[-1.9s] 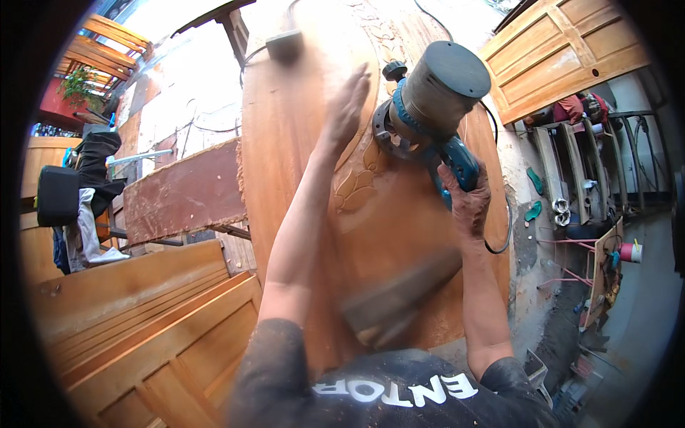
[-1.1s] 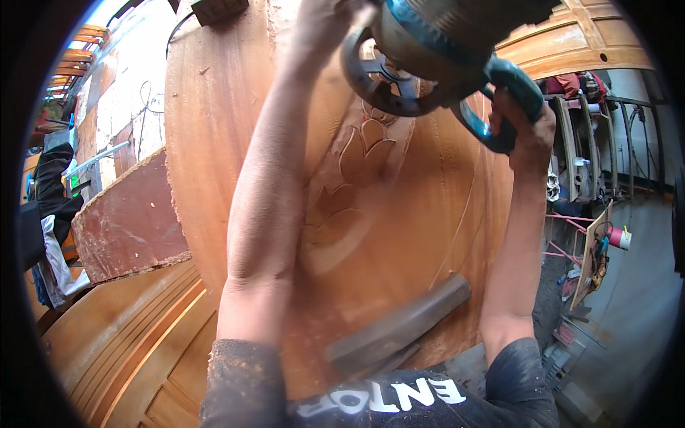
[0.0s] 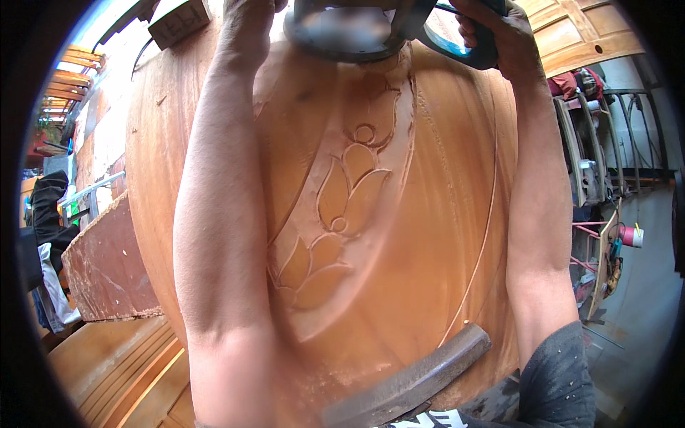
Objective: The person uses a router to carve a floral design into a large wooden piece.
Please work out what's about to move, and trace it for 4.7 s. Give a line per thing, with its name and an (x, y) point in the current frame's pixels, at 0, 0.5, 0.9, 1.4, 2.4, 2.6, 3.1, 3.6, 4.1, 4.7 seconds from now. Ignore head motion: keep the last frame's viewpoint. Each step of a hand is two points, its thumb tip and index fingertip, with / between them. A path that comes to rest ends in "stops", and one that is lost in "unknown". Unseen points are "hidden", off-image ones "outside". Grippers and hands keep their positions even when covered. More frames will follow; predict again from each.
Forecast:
teal and gray electric wood router: (359, 13) outside outside outside outside outside outside outside stops
right hand: outside (462, 14)/outside (460, 14)/(444, 3) (462, 18)/(441, 5) (462, 18)/(445, 10) (461, 21)/(443, 10) (459, 22)/(441, 12) (460, 24)/(445, 13) (461, 24)/(446, 14) (467, 26)/(447, 13)

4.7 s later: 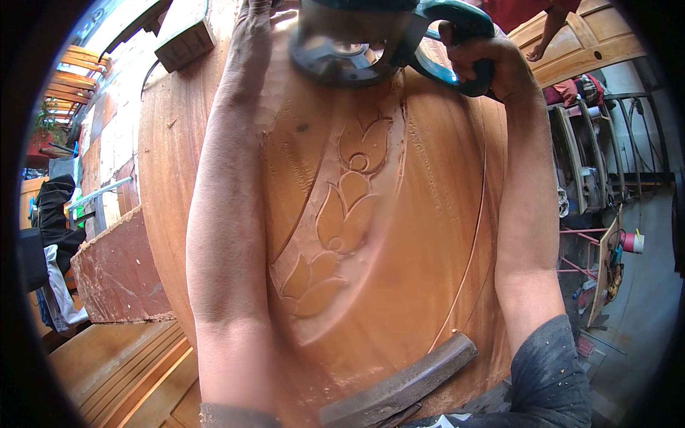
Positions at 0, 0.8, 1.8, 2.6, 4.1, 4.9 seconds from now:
right hand: (458, 52)/(440, 38) (460, 54)/(443, 42) (459, 59)/(445, 45) stops

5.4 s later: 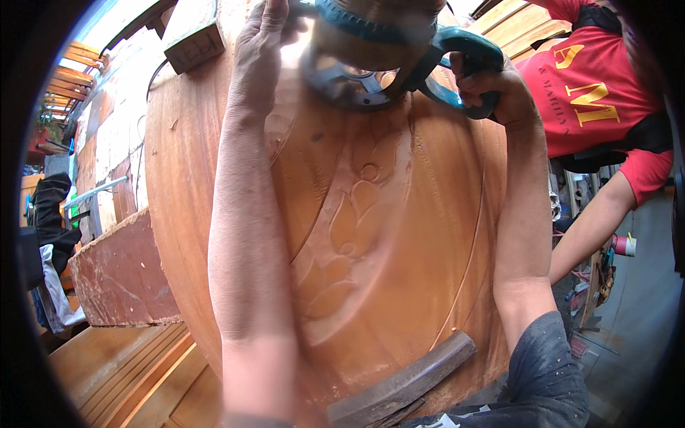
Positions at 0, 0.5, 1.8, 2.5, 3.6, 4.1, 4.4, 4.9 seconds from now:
teal and gray electric wood router: (372, 36) (390, 44) (370, 39) (367, 37) (367, 21) (369, 16) stops
left hand: outside outside outside outside (272, 5)/(294, 4) (270, 5)/(292, 1) (271, 2)/outside (269, 3)/(288, 0)
right hand: (468, 82)/(454, 66) (497, 74)/(480, 58) (469, 79)/(448, 52) (466, 81)/(451, 64) (455, 88)/(441, 69) (457, 87)/(444, 66) (452, 86)/(436, 63) (457, 84)/(445, 65)

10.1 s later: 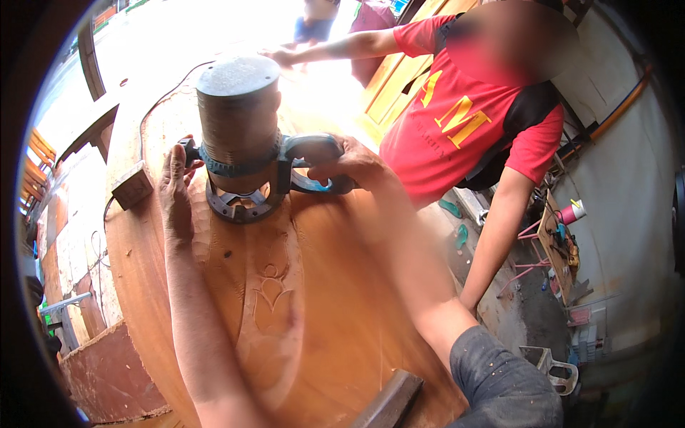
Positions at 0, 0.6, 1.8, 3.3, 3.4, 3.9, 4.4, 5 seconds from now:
teal and gray electric wood router: (241, 143) (248, 144) (245, 176) (247, 166) (247, 166) (245, 161) (244, 163) (249, 177)
right hand: (313, 178)/(306, 160) (318, 161)/(306, 148) (317, 168)/(305, 156) (321, 177)/(303, 158) (322, 176)/(305, 156) (320, 175)/(304, 159) (315, 170)/(305, 158) (322, 153)/(316, 148)

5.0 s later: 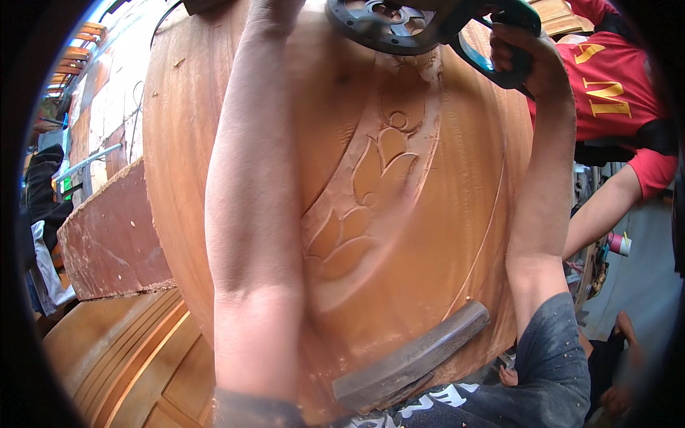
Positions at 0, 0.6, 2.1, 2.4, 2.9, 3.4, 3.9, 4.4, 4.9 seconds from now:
teal and gray electric wood router: (405, 9) outside outside outside outside stops
right hand: (504, 30)/(493, 22) (496, 41)/(476, 21) (502, 52)/(482, 18) (500, 51)/(477, 12) (500, 56)/(481, 35) (499, 54)/(482, 35) (499, 57)/(483, 37) (499, 57)/(484, 39) (500, 61)/(485, 43)

